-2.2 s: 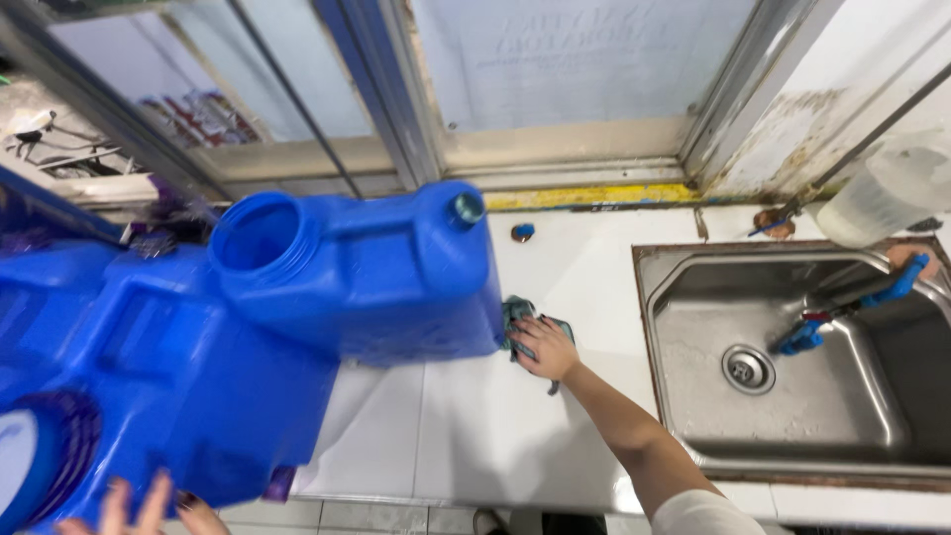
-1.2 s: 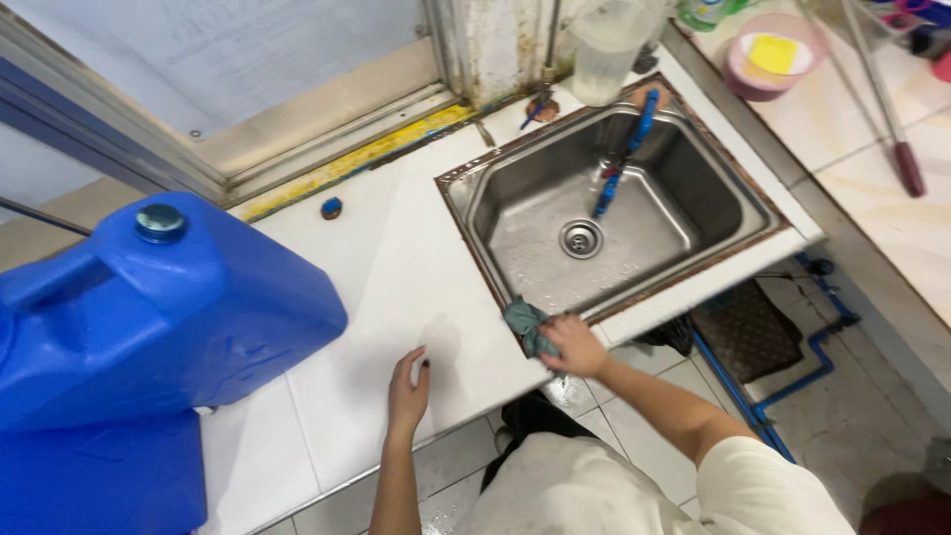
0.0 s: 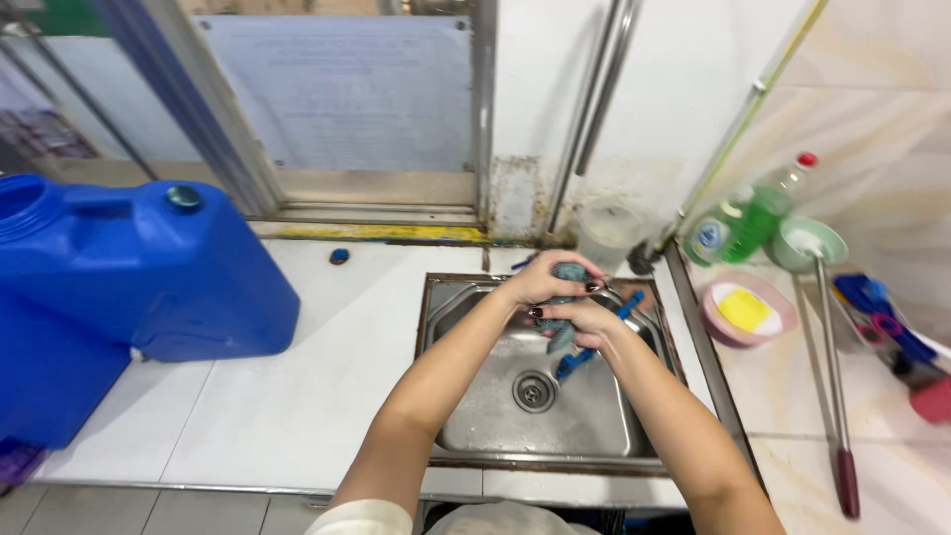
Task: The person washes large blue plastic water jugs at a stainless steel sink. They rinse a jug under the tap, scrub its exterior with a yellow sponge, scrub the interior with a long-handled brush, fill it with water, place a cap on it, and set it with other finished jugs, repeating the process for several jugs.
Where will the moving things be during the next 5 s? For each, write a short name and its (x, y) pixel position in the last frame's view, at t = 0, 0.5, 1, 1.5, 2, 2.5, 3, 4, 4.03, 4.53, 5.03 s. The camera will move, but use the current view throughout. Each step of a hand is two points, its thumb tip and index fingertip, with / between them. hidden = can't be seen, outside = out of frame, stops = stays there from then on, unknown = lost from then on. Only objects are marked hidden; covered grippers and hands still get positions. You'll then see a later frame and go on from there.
teal cleaning cloth: (565, 297) (560, 255) (537, 281) (545, 296) (569, 268) (522, 287) (549, 290) (560, 244) (558, 241) (550, 259) (377, 362)
left hand: (584, 290)/(600, 271) (588, 238)/(585, 250) (558, 221)/(556, 258) (566, 237)/(561, 272) (579, 281)/(577, 253) (620, 366)/(656, 352) (555, 259)/(564, 249) (583, 235)/(568, 254) (581, 231)/(566, 254) (566, 243)/(559, 267) (412, 342)/(393, 342)
right hand: (543, 307)/(537, 296) (514, 276)/(527, 256) (505, 271)/(507, 262) (515, 285)/(516, 276) (542, 296)/(540, 275) (541, 303)/(553, 273) (549, 307)/(567, 262) (511, 282)/(508, 255) (508, 281)/(505, 256) (508, 288)/(509, 267) (583, 406)/(592, 370)

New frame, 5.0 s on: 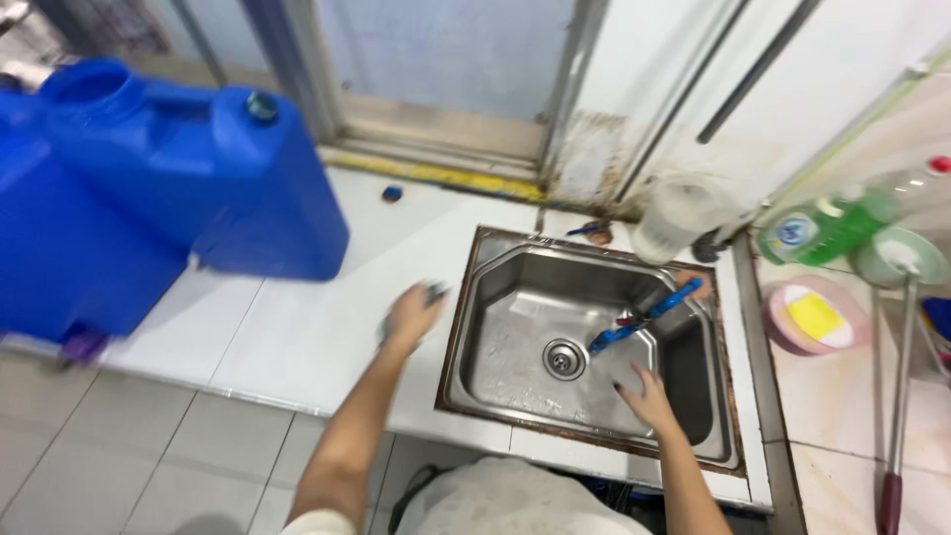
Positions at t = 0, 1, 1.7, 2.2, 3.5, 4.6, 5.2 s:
teal cleaning cloth: (416, 305) (595, 455) (449, 419) (261, 354) stops
blue plastic water jug with label: hidden hidden outside (616, 327) (583, 318) (600, 319) (594, 329)
dark purple jug cap: hidden hidden outside (610, 250) (573, 232) (576, 235) (576, 250)
left hand: (451, 291)/(432, 288) (616, 480)/(650, 469) (446, 430)/(468, 409) (318, 314)/(311, 279) (587, 268)/(577, 220) (607, 241)/(572, 207) (608, 264)/(590, 228)

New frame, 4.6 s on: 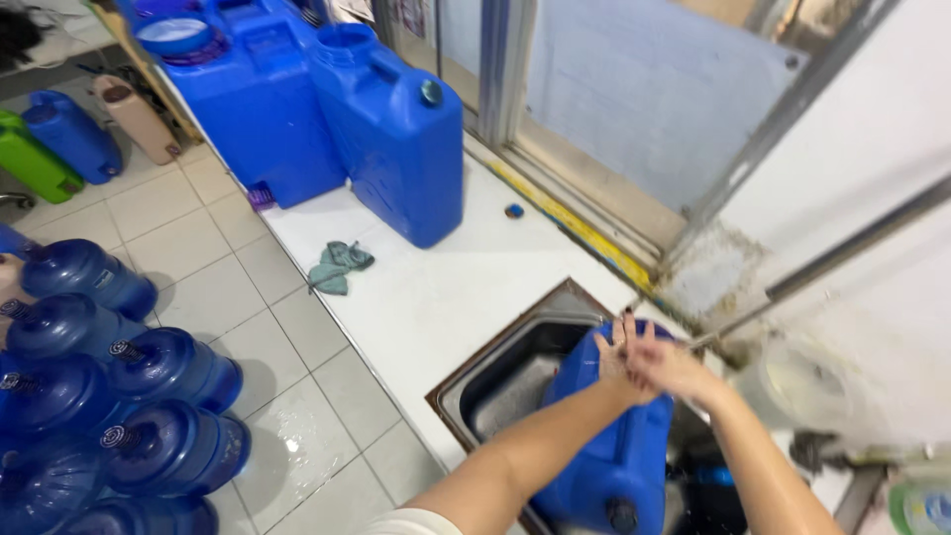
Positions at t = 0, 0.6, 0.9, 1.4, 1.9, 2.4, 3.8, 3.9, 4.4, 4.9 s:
blue plastic water jug with label: (612, 438) (600, 443) (594, 442) (598, 443) (602, 448) (600, 445) (536, 400) (534, 398) (544, 411) (546, 410)
dark purple jug cap: (636, 339) (629, 354) (623, 355) (629, 360) (655, 362) (662, 372) (539, 303) (530, 299) (535, 307) (532, 309)
yellow sponge: outside outside outside outside (612, 347) (628, 335) outside outside (582, 484) (595, 485)
left hand: (670, 367)/(653, 311) (659, 391)/(662, 343) (654, 391)/(659, 342) (615, 460)/(618, 399) (634, 449)/(633, 425) (635, 461)/(640, 443) (524, 351)/(512, 352) (509, 343)/(496, 339) (503, 346)/(489, 325) (504, 345)/(488, 328)
right hand: (636, 346)/(632, 350) (680, 330)/(673, 333) (678, 341)/(675, 335) outside (603, 361)/(605, 341) (622, 357)/(624, 334) outside outside (572, 474)/(592, 456) (573, 465)/(616, 464)

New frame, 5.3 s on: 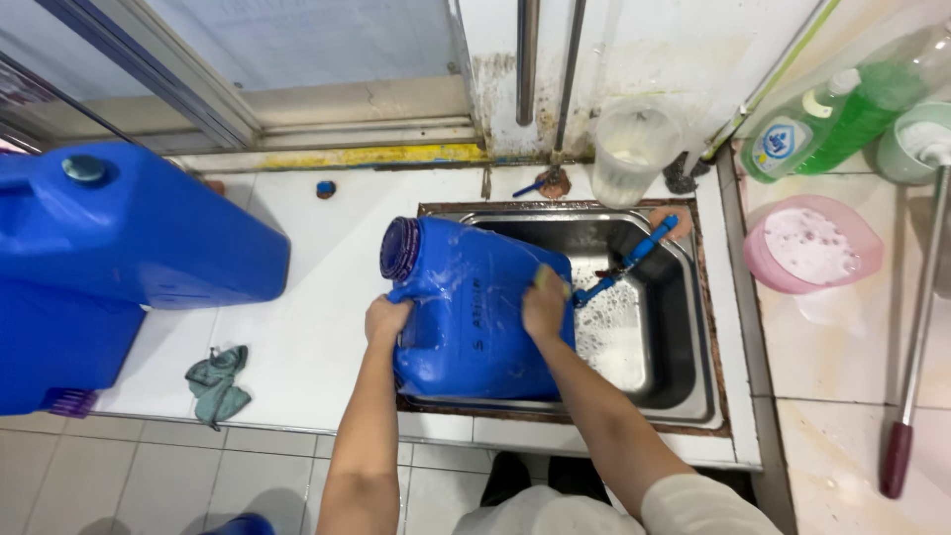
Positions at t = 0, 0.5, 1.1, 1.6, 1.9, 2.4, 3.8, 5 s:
blue plastic water jug with label: (478, 312) (473, 319) (507, 340) (509, 347) (510, 349) (512, 347) (519, 348) (484, 304)
dark purple jug cap: (398, 248) (416, 285) (431, 320) (431, 337) (432, 340) (431, 337) (431, 340) (400, 355)
yellow sponge: (548, 281) (484, 251) (587, 297) (639, 323) (616, 316) (608, 300) (650, 347) (472, 326)
left hand: (411, 299)/(394, 301) (394, 340)/(391, 317) (399, 321)/(400, 307) (413, 327)/(404, 323) (414, 330)/(405, 325) (412, 329)/(405, 324) (418, 329)/(408, 323) (413, 268)/(386, 257)
right hand: (525, 276)/(544, 253) (502, 258)/(493, 236) (591, 286)/(587, 275) (657, 296)/(639, 288) (600, 290)/(619, 292) (607, 309)/(618, 300) (641, 336)/(631, 335) (459, 347)/(458, 310)

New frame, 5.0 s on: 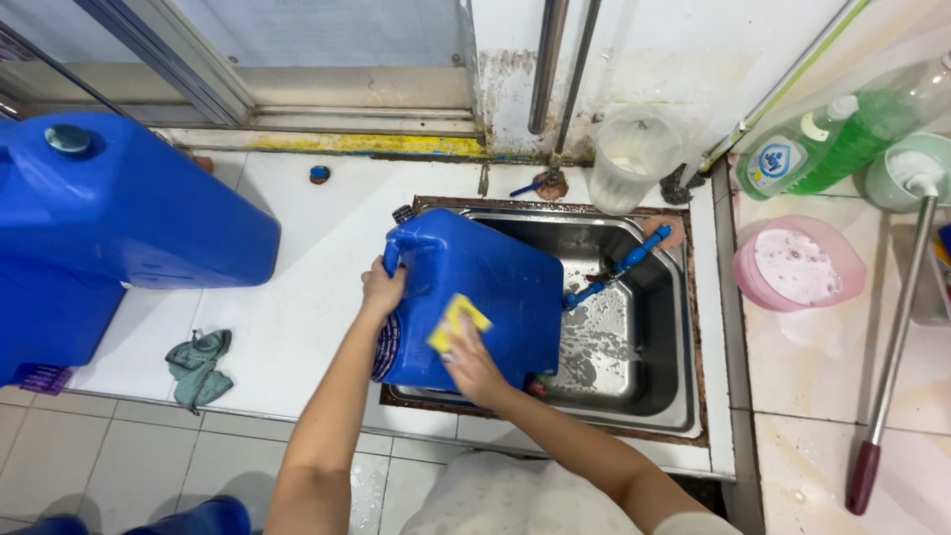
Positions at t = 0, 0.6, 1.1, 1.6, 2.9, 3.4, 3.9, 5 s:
blue plastic water jug with label: (473, 300) (469, 311) (469, 313) (474, 307) (474, 310) (475, 308) (431, 328) (511, 285)
dark purple jug cap: (385, 346) (383, 356) (383, 352) (391, 352) (397, 359) (401, 353) (264, 361) (488, 219)
yellow sponge: (459, 322) (464, 305) (669, 284) (694, 216) (518, 287) (516, 330) (574, 277) hidden
left hand: (403, 260)/(377, 247) (404, 269)/(388, 269) (404, 268)/(387, 268) (403, 269)/(384, 268) (408, 273)/(390, 272) (413, 272)/(396, 266) (346, 324)/(341, 300) (545, 223)/(504, 175)
right hand: (445, 343)/(446, 306) (456, 322)/(458, 287) (674, 288)/(673, 275) (681, 249)/(681, 227) (515, 292)/(510, 274) (508, 331)/(503, 304) (566, 260)/(556, 249) (526, 201)/(501, 160)

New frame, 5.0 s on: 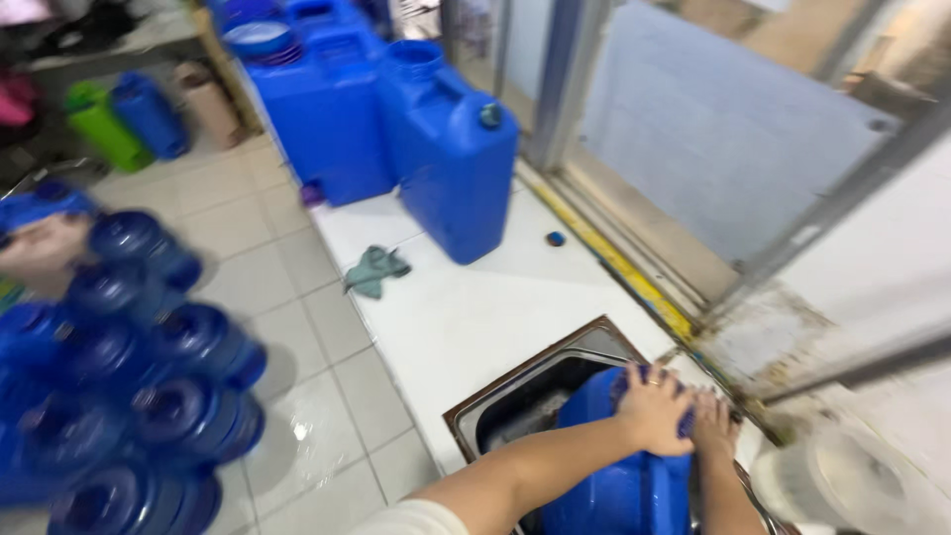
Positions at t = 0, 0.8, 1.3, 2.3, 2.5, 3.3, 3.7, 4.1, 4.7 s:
blue plastic water jug with label: (617, 461) (612, 435) (589, 467) (613, 507) (616, 511) (621, 520) stops
dark purple jug cap: (646, 394) (654, 394) (650, 406) (636, 413) (632, 412) (671, 411) (671, 419) (707, 423) (690, 431)
left hand: (693, 448)/(694, 379) (717, 436)/(699, 393) (675, 420)/(681, 373) (635, 439)/(644, 365) (612, 456)/(638, 380) (646, 378)/(702, 414) (644, 381)/(697, 425) (752, 431)/(735, 404) (712, 402)/(723, 412)
right hand: (687, 413)/(698, 364) (693, 389)/(697, 383) (682, 366)/(679, 369) (686, 401)/(675, 399) (671, 389)/(675, 393) (701, 374)/(687, 369) (692, 368)/(679, 354) (679, 370)/(698, 384) (692, 367)/(705, 381)

